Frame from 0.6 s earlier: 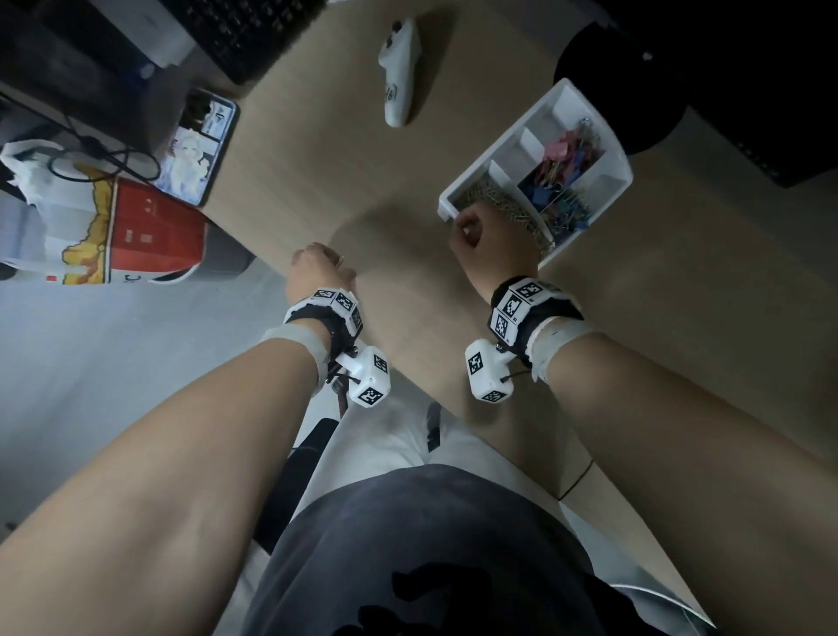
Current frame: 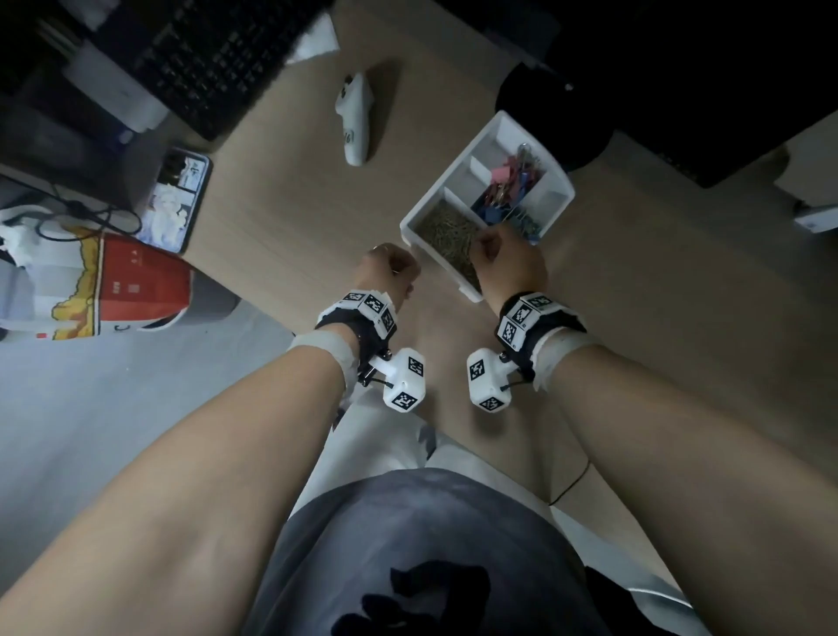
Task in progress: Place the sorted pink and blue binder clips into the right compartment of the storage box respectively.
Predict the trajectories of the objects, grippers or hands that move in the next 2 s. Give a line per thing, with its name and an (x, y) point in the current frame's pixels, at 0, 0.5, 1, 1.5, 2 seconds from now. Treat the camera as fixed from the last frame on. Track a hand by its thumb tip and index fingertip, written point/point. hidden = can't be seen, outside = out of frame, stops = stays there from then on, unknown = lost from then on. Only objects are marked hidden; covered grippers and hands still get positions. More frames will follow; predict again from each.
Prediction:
white compartment storage box with clips: (487, 205) (487, 205) (487, 205) (497, 231) (587, 286)
left hand: (411, 268)/(410, 266) (432, 231)/(417, 209) (419, 224)/(422, 196) (424, 222)/(433, 200) (549, 244)/(525, 207)
right hand: (476, 243)/(477, 242) (519, 261)/(535, 264) (554, 252)/(600, 218) (562, 259)/(587, 222) (652, 330)/(654, 333)

